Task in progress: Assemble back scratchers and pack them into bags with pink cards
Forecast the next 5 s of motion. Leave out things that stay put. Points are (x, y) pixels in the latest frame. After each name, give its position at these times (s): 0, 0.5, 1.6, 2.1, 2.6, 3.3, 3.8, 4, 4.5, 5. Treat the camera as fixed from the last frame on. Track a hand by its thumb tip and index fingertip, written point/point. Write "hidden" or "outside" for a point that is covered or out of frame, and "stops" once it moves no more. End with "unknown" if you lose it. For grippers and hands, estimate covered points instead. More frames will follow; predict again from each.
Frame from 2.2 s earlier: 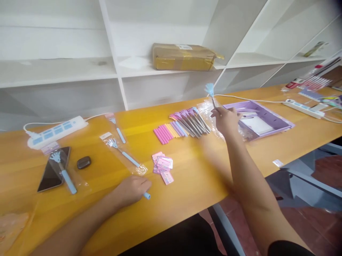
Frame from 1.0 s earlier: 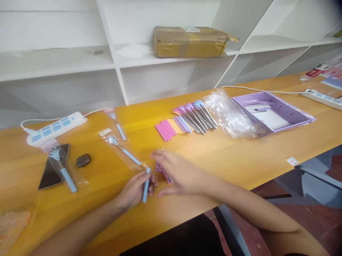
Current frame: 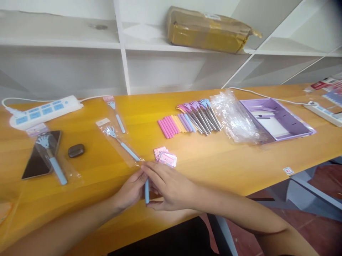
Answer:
light blue handle sleeve: (147, 190) (188, 121) (192, 132) stops
metal scratcher rod with blue claw: (114, 135) (114, 135) (114, 135) (114, 135) (113, 133) (115, 133) (126, 155) (132, 167) (142, 186) (147, 192)
light blue handle sleeve: (130, 151) (130, 151) (130, 151) (130, 151) (130, 151) (128, 152) (121, 191) (116, 218) (138, 232) (141, 239)
clear plastic bag: (122, 144) (122, 144) (122, 144) (122, 144) (124, 146) (124, 147) (121, 184) (119, 208) (140, 207) (144, 211)
small pink card: (103, 123) (103, 123) (103, 123) (103, 123) (105, 123) (107, 121) (122, 136) (129, 143) (148, 162) (150, 161)
left hand: (149, 171)/(157, 166) (150, 169)/(160, 180) (155, 178)/(158, 191) (129, 153)/(130, 154) (113, 134)/(100, 119) (115, 132)/(103, 116) unknown
right hand: (149, 203)/(141, 168) (189, 135)/(181, 106) (180, 163)/(180, 170) (189, 151)/(189, 158) (188, 150)/(187, 156) (185, 151)/(184, 157) (187, 152)/(184, 157) (161, 164)/(159, 154) (155, 165)/(158, 162) (153, 164)/(155, 159)

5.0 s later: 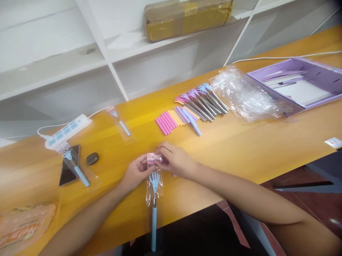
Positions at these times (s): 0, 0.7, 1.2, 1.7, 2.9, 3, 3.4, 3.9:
metal scratcher rod with blue claw: (155, 187) (156, 190) (153, 187) (169, 172) (172, 165) (173, 163) (172, 162) (191, 224)
light blue handle sleeve: (154, 229) (155, 232) (158, 229) (158, 194) (161, 181) (162, 179) (160, 183) (165, 206)
clear plastic bag: (154, 204) (155, 207) (155, 204) (180, 139) (239, 89) (239, 100) (235, 93) hidden
small pink card: (154, 159) (157, 162) (163, 157) stops
left hand: (156, 168)/(157, 158) (157, 170)/(160, 163) (151, 163)/(145, 161) (167, 202)/(166, 195) (165, 185)/(168, 194) (166, 184)/(168, 193) (164, 183)/(167, 192) (165, 200)/(169, 195)
right hand: (155, 160)/(156, 156) (159, 154)/(161, 157) (163, 152)/(162, 148) (192, 106)/(189, 114) (236, 68)/(242, 80) (223, 83)/(226, 88) (236, 72)/(234, 67) (174, 223)/(186, 213)

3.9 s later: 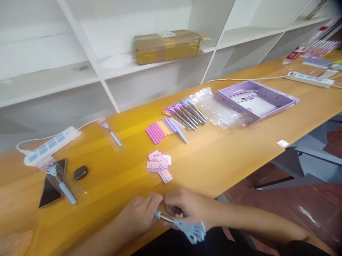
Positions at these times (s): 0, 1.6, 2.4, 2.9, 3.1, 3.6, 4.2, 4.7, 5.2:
metal scratcher rod with blue claw: (182, 225) (257, 160) (190, 107) (197, 111) stops
light blue handle sleeve: (158, 214) (140, 177) (139, 178) (135, 173) (141, 185) (145, 181) (175, 128) (167, 128) (167, 128)
small pink card: (102, 121) (102, 121) (102, 121) (102, 121) (102, 121) (102, 121) (102, 121) (102, 121) (118, 133)
left hand: (158, 208)/(162, 203) (133, 172)/(136, 181) (132, 173)/(134, 181) (134, 173)/(133, 174) (142, 173)/(145, 178) (142, 175)/(147, 175) (142, 174)/(149, 182) (111, 152)/(115, 148) (116, 132)/(111, 128)
right hand: (167, 228)/(178, 217) (228, 164)/(232, 178) (185, 110)/(185, 109) (172, 132)/(171, 131) (150, 197)/(141, 168) (143, 194)/(134, 163) (166, 135)/(160, 126) (176, 146)/(171, 149) (175, 146)/(169, 148)

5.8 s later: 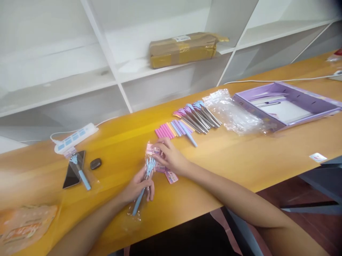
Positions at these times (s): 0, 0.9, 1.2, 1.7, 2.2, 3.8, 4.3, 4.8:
metal scratcher rod with blue claw: (150, 169) (151, 172) (152, 173) (151, 173) (150, 172) hidden (180, 176) (180, 176)
light blue handle sleeve: (138, 201) (135, 204) (134, 205) (135, 204) (137, 204) hidden (192, 157) (192, 157)
clear plastic bag: (143, 188) (139, 190) (139, 190) (141, 188) (141, 187) (200, 92) (215, 102) (222, 107)
small pink card: (151, 149) (157, 154) (159, 155) (171, 143) (163, 157) hidden hidden hidden
left hand: (154, 180)/(156, 166) (156, 184)/(159, 172) (156, 184)/(160, 172) (155, 184)/(156, 178) (155, 182)/(156, 179) (154, 178)/(156, 181) stops
right hand: (153, 155)/(150, 148) (159, 148)/(160, 149) (159, 150)/(161, 153) (168, 137)/(170, 143) (160, 160)/(157, 155) (193, 86)/(203, 101) unknown

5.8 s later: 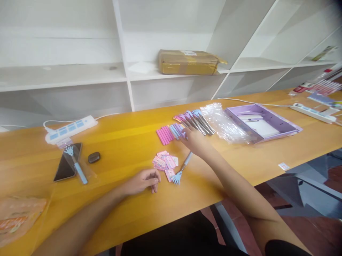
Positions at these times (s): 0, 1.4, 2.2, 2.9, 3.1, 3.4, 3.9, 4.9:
metal scratcher rod with blue claw: (178, 175) (159, 206) (180, 200) (178, 210) (176, 210) (175, 207) (173, 208) (216, 106)
light blue handle sleeve: (188, 159) (159, 192) (159, 195) (132, 185) (134, 179) (140, 183) (149, 189) (140, 171)
left hand: (160, 179)/(158, 182) (158, 190)/(167, 187) (158, 188)/(159, 190) (158, 185)/(154, 193) (157, 182)/(153, 192) (155, 179)/(151, 187) (150, 177)/(147, 184) (137, 168)/(137, 173)
right hand: (179, 135)/(180, 134) (159, 187)/(158, 190) (161, 192)/(174, 202) (157, 195)/(168, 205) (157, 195)/(168, 204) (158, 193)/(168, 202) (159, 194)/(170, 204) (213, 116)/(218, 115)

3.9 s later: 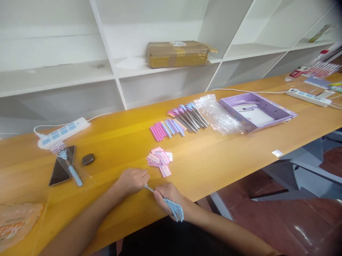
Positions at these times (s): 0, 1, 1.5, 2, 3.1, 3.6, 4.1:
metal scratcher rod with blue claw: (167, 203) (206, 99) (189, 110) (182, 112) hidden hidden hidden
light blue handle sleeve: (145, 186) (135, 169) (137, 170) (134, 164) (173, 126) (170, 129) (170, 129)
left hand: (144, 174)/(142, 182) (132, 166)/(132, 172) (133, 167)/(133, 173) (135, 164)/(136, 165) (147, 172)/(152, 163) (123, 159)/(125, 160) (70, 152)/(61, 152)
right hand: (152, 191)/(163, 200) (204, 109)/(209, 108) (186, 114)/(187, 114) (177, 119)/(178, 118) (173, 138)/(163, 117) (178, 132)/(175, 132) (178, 134)/(175, 136)

